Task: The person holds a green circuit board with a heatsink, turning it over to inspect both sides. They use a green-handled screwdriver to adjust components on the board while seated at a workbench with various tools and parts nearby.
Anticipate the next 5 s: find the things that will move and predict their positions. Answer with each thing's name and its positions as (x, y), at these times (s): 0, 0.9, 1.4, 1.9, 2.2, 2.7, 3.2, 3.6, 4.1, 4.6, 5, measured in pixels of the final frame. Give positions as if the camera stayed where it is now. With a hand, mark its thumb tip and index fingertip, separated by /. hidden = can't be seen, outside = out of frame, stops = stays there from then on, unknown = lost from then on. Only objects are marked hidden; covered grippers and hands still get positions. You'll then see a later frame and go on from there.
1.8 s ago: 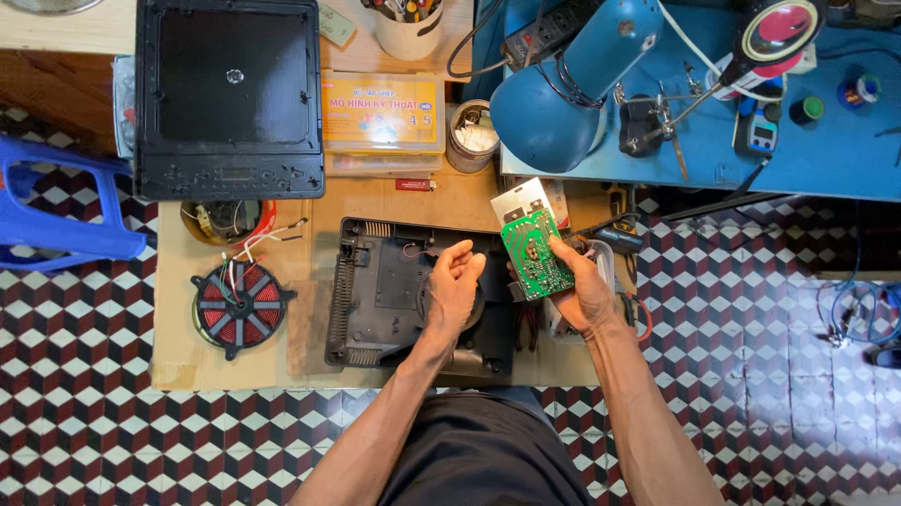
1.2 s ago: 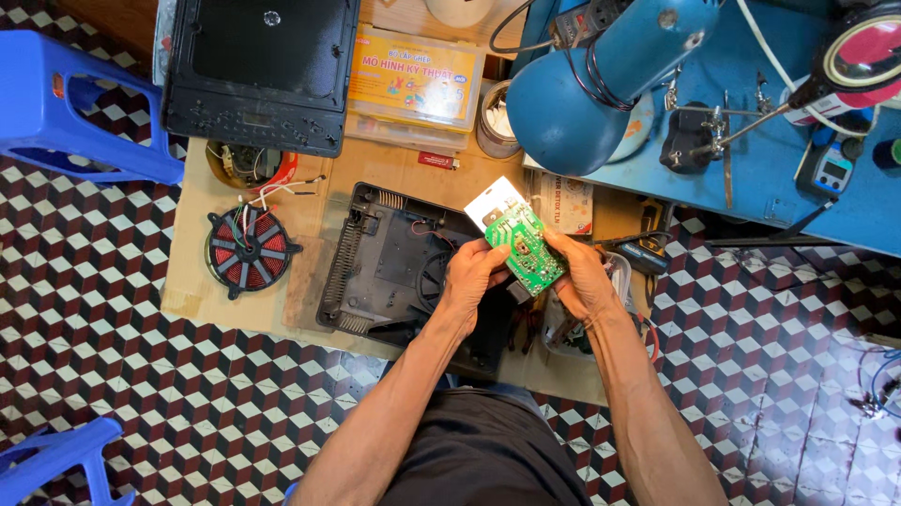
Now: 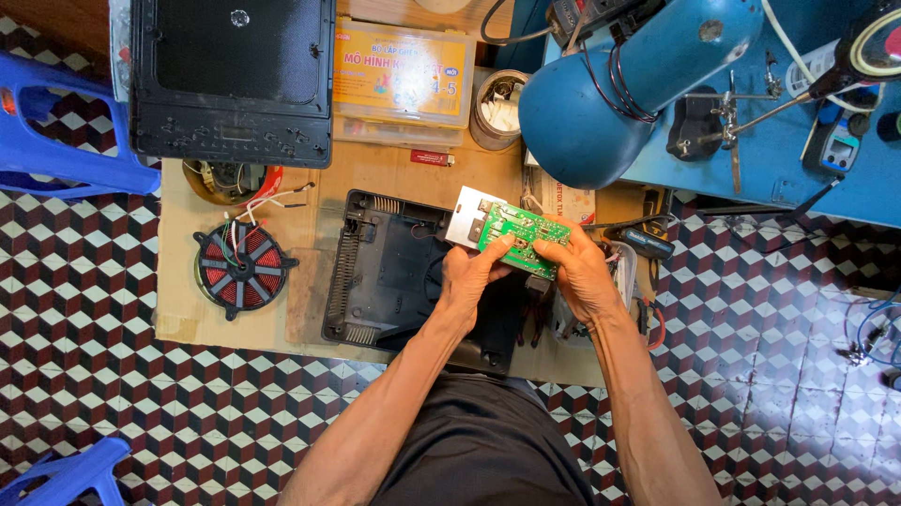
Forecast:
left hand: (506, 241)/(503, 233) (508, 248)/(492, 237) (504, 256)/(517, 242) (480, 265)/(499, 244) (475, 261)/(491, 236) (481, 260)/(500, 235) (474, 258)/(491, 234) (480, 261)/(499, 237) (485, 269)/(505, 248) (488, 269)/(509, 241) (501, 267)/(521, 240)
right hand: (540, 244)/(540, 218) (546, 243)/(551, 223) (519, 286)/(521, 262) (580, 258)/(585, 243) (550, 251)/(542, 249) (551, 247)/(530, 251) (559, 248)/(536, 258) (543, 267)/(533, 266) (533, 272)/(525, 261) (535, 272)/(526, 265) (541, 270)/(530, 267)

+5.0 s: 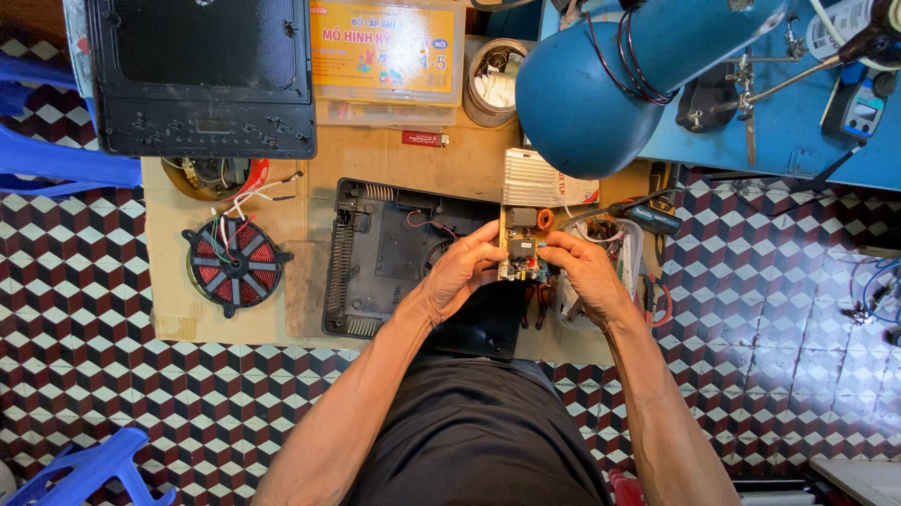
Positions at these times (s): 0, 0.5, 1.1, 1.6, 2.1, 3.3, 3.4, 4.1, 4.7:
left hand: (503, 253)/(523, 222) (492, 246)/(517, 221) (499, 240)/(509, 219) (501, 236)/(513, 214) (502, 232)/(517, 217) (487, 231)/(505, 222) stops
right hand: (545, 251)/(533, 248) (542, 251)/(533, 244) (536, 247)/(530, 237) (542, 246)/(533, 237) (546, 239)/(534, 233) (548, 231)/(537, 233) (547, 227)/(536, 233) (556, 231)/(536, 228) (555, 233)/(534, 231)

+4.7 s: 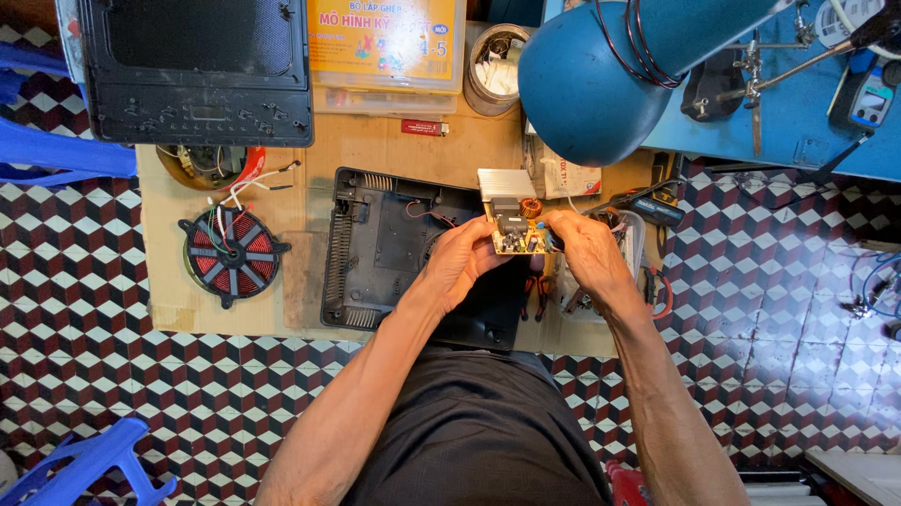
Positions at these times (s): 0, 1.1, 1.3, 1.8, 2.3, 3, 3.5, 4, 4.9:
green circuit board with heatsink: (514, 212) (515, 207) (510, 207) (521, 217) (526, 240) (510, 255) (505, 253) (507, 245) (501, 244)
left hand: (490, 221)/(509, 214) (499, 236)/(505, 216) (495, 237)/(501, 219) (512, 253)/(514, 234) (523, 275)/(522, 248) (513, 267)/(519, 257) (516, 270)/(517, 261) (520, 267)/(523, 257) (497, 266)/(510, 258)
right hand: (559, 225)/(537, 223) (521, 250)/(530, 229) (515, 251)/(528, 229) (566, 277)/(553, 276) (560, 273)/(559, 248) (607, 251)/(577, 244) (579, 254)/(571, 232) (585, 249)/(575, 227) (577, 247)/(571, 230)

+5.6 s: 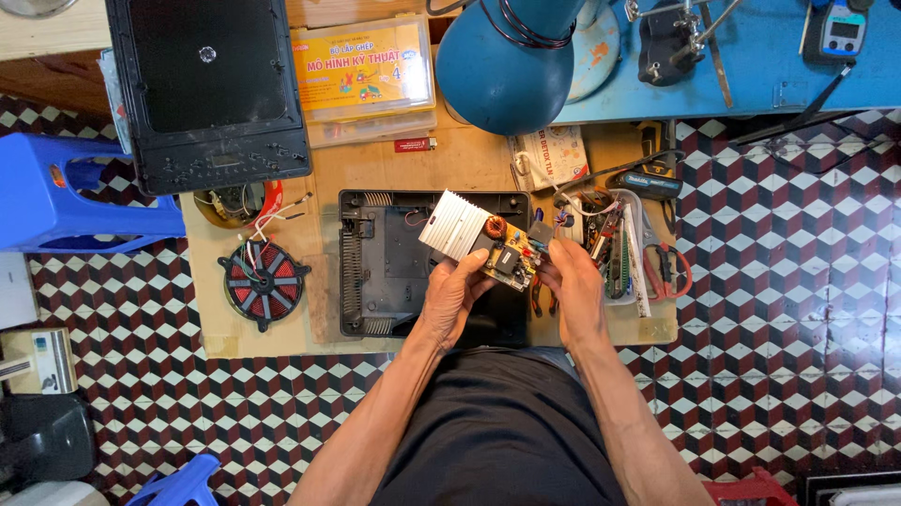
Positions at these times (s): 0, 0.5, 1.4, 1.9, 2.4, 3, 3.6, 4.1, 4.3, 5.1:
green circuit board with heatsink: (481, 239) (478, 228) (472, 224) (470, 223) (464, 223) (473, 228) (481, 214) (485, 201) stops
left hand: (480, 252)/(490, 248) (479, 243)/(488, 237) (473, 244)/(485, 237) (471, 241)/(486, 238) (466, 237)/(483, 236) (463, 228)/(487, 226) (466, 213)/(490, 210) (469, 196)/(496, 197) stops
right hand: (556, 248)/(547, 237) (499, 274)/(510, 241) (494, 270)/(508, 230) (492, 269)/(506, 230) (492, 266)/(503, 238) (486, 261)/(508, 213) (487, 247)/(510, 199) (489, 234)/(511, 190) (487, 233)/(509, 190) (493, 240)/(515, 199)

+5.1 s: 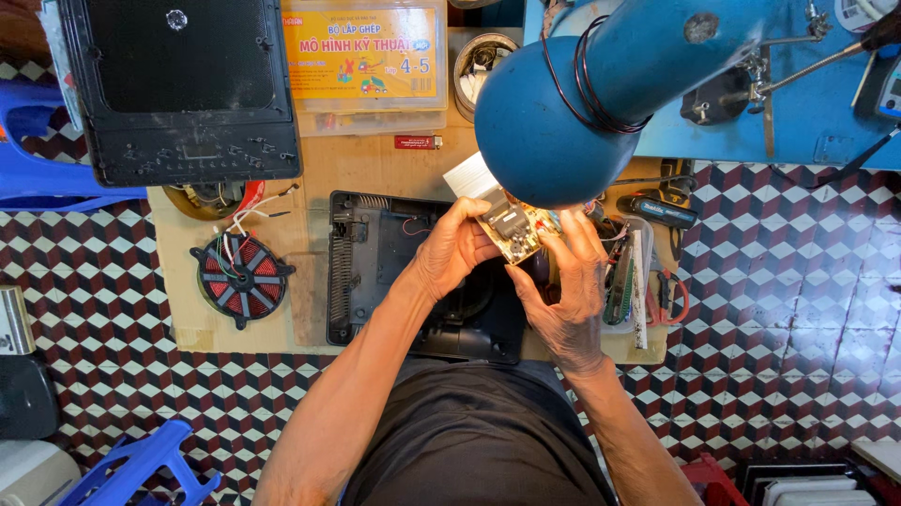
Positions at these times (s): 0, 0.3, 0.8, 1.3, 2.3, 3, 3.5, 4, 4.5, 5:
green circuit board with heatsink: (501, 209) (493, 202) (497, 207) (501, 210) (503, 238) (550, 235) (525, 222) (508, 208) (510, 206) (515, 205)
left hand: (481, 201)/(510, 202) (482, 213)/(501, 208) (486, 225)/(501, 218) (491, 229)/(503, 217) (506, 250)/(514, 240) (539, 266)/(538, 241) (529, 248)/(518, 229) (515, 232)/(516, 213) (519, 230)/(519, 212) (524, 234)/(526, 208)
right hand: (511, 267)/(545, 232) (517, 278)/(549, 243) (519, 282)/(549, 250) (522, 282)/(549, 250) (513, 292)/(530, 252) (587, 255)/(570, 235) (565, 237)/(550, 222) (554, 206)/(542, 195) (557, 206)/(545, 195) (570, 205)/(555, 193)

